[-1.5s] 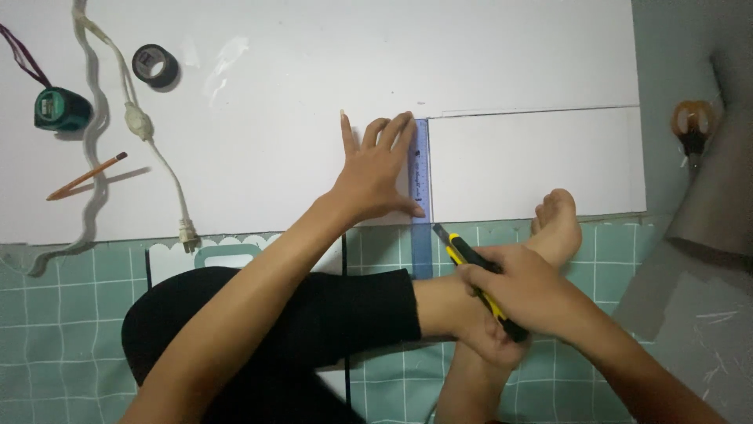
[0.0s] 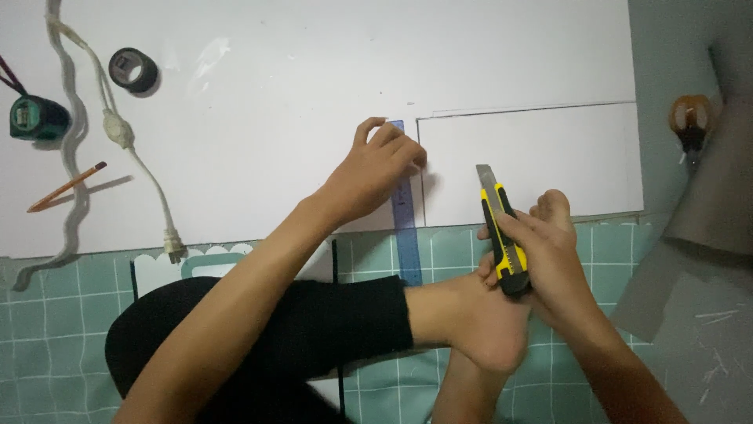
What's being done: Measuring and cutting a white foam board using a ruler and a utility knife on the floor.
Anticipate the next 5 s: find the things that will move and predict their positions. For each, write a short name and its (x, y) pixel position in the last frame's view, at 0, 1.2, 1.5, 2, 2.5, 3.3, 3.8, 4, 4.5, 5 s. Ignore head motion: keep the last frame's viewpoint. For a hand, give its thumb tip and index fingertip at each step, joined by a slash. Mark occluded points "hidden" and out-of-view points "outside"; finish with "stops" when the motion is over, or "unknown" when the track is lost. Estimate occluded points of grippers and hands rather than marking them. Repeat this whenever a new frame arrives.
blue plastic ruler: (405, 220) (408, 225) (403, 223) (403, 223) (403, 223) (400, 219) (392, 180) (498, 143) (517, 142) (515, 138)
yellow and black utility knife: (502, 233) (498, 240) (498, 237) (467, 148) (431, 159) (529, 154) (670, 159) (640, 152) (661, 137) (659, 130)
left hand: (413, 169)/(416, 164) (419, 188)/(430, 173) (393, 155)/(400, 142) (349, 148)/(346, 136) (354, 140)/(351, 129) (397, 227)/(394, 122) (297, 107)/(295, 96) (378, 134)/(372, 129) (433, 176)/(427, 139) (449, 199)/(428, 151)
right hand: (504, 215)/(526, 206) (503, 225)/(531, 215) (499, 223)/(524, 219) (477, 139)/(464, 136) (434, 156)/(434, 143) (542, 143)/(524, 144) (680, 145)/(660, 150) (640, 137)/(633, 136) (645, 125)/(654, 130) (637, 130)/(642, 129)

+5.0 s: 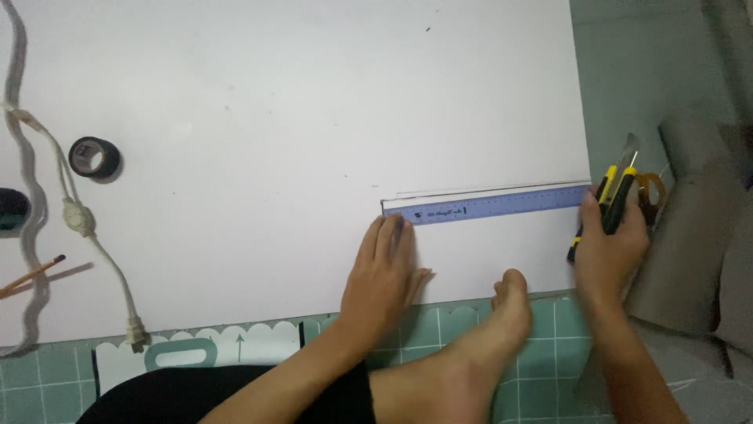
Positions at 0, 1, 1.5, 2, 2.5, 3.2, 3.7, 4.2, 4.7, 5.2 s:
yellow and black utility knife: (607, 200) (614, 204) (617, 203) (622, 203) (621, 201) (620, 198) (618, 194) (525, 174) (447, 202) (443, 203)
right hand: (589, 200)/(593, 198) (596, 204)/(602, 198) (600, 201)/(606, 199) (602, 203)/(606, 197) (600, 201)/(607, 199) (601, 203)/(606, 195) (600, 199)/(612, 191) (519, 194)/(518, 164) (462, 214)/(444, 189) (461, 213)/(440, 189)

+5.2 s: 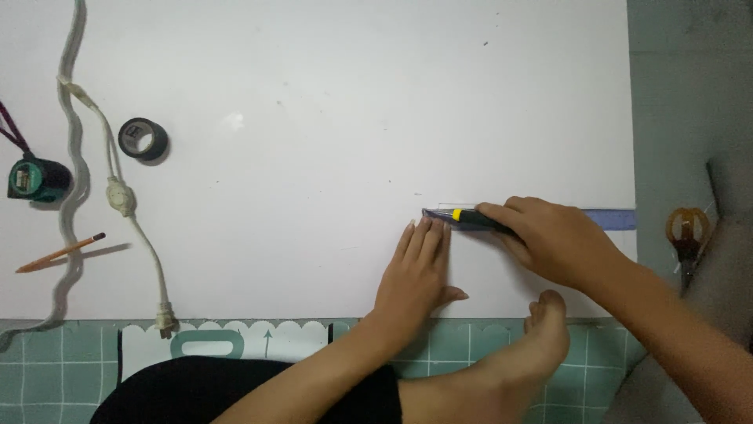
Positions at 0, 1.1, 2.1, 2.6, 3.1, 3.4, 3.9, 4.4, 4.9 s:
yellow and black utility knife: (485, 220) (500, 212) (570, 216) (616, 216) (688, 223) (714, 222) (720, 221) (744, 211) (513, 211)
right hand: (503, 234)/(484, 206) (520, 220)/(501, 208) (589, 230)/(570, 207) (641, 233)/(619, 206) (726, 243)/(697, 216) (739, 235)/(722, 214) outside/(727, 217) (726, 237)/(706, 214) (529, 221)/(510, 203)

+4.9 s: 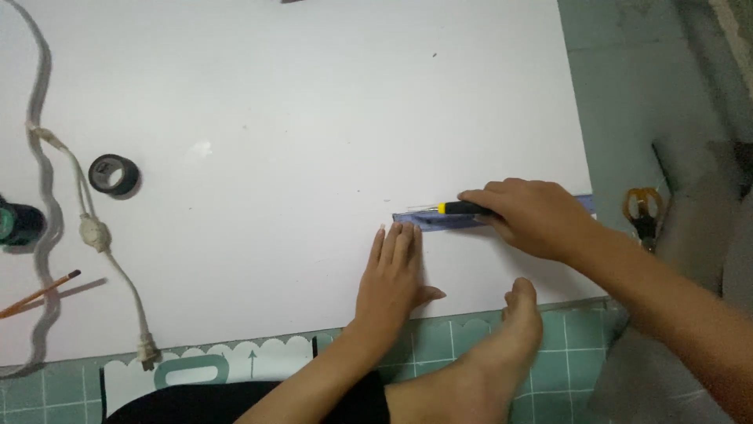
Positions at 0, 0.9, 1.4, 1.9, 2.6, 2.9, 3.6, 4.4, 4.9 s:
blue plastic ruler: (492, 216) (493, 214) (493, 214) (500, 212) (500, 211) (497, 212) (496, 217) (491, 223) (440, 227)
yellow and black utility knife: (471, 208) (466, 208) (515, 201) (612, 193) (664, 187) (693, 178) (606, 186) (608, 202) (571, 203)
left hand: (444, 294)/(418, 230) (445, 291)/(419, 231) (441, 292)/(414, 225) (444, 291)/(417, 225) (445, 291)/(418, 225) (446, 291)/(422, 230) (448, 295)/(418, 229) (405, 241)/(409, 213) (391, 240)/(395, 217)
right hand: (486, 217)/(468, 202) (494, 213)/(465, 199) (533, 209)/(516, 192) (648, 207)/(619, 188) (694, 199)/(681, 185) (721, 183)/(701, 174) (594, 205)/(604, 188) (589, 211)/(597, 207) (551, 202)/(558, 204)

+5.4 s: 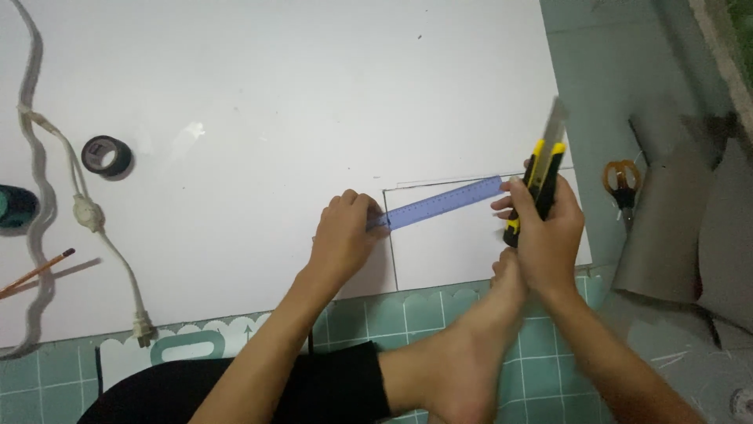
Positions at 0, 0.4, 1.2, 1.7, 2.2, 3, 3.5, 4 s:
blue plastic ruler: (418, 211) (402, 212) (362, 240) (375, 269) (370, 272) (387, 277) (387, 277) (378, 276)
yellow and black utility knife: (538, 177) (497, 196) (479, 204) (475, 212) (458, 212) (471, 208) (451, 213) (453, 221)
left hand: (382, 234)/(375, 217) (381, 241)/(384, 215) (366, 291)/(372, 190) (394, 295)/(377, 200) (385, 270)/(367, 171) (373, 182)/(375, 176) (423, 177)/(414, 159) (391, 279)/(365, 191)
right hand: (514, 179)/(523, 170) (477, 199)/(484, 189) (460, 212)/(466, 199) (457, 218)/(463, 205) (436, 224)/(445, 219) (452, 214)/(451, 221) (436, 225)/(438, 227) (436, 226)/(438, 230)

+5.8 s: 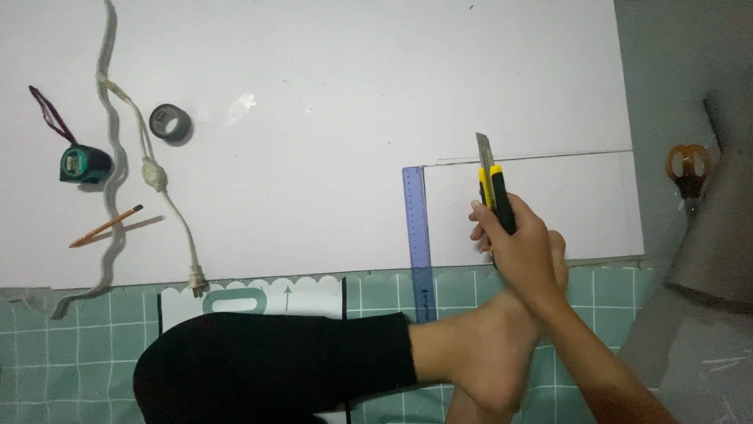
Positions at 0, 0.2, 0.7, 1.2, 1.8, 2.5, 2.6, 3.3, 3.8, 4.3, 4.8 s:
yellow and black utility knife: (495, 198) (497, 197) (501, 200) (508, 197) (503, 200) (471, 211) (458, 213) (429, 216) (429, 234) (434, 266) (437, 288)
right hand: (479, 204)/(479, 205) (479, 205)/(480, 202) (474, 211)/(482, 192) (480, 210)/(488, 190) (477, 214)/(484, 193) (467, 205)/(471, 189) (455, 212)/(458, 193) (426, 219)/(445, 198) (413, 235)/(440, 216) (415, 264)/(442, 245) (419, 288)/(435, 269)

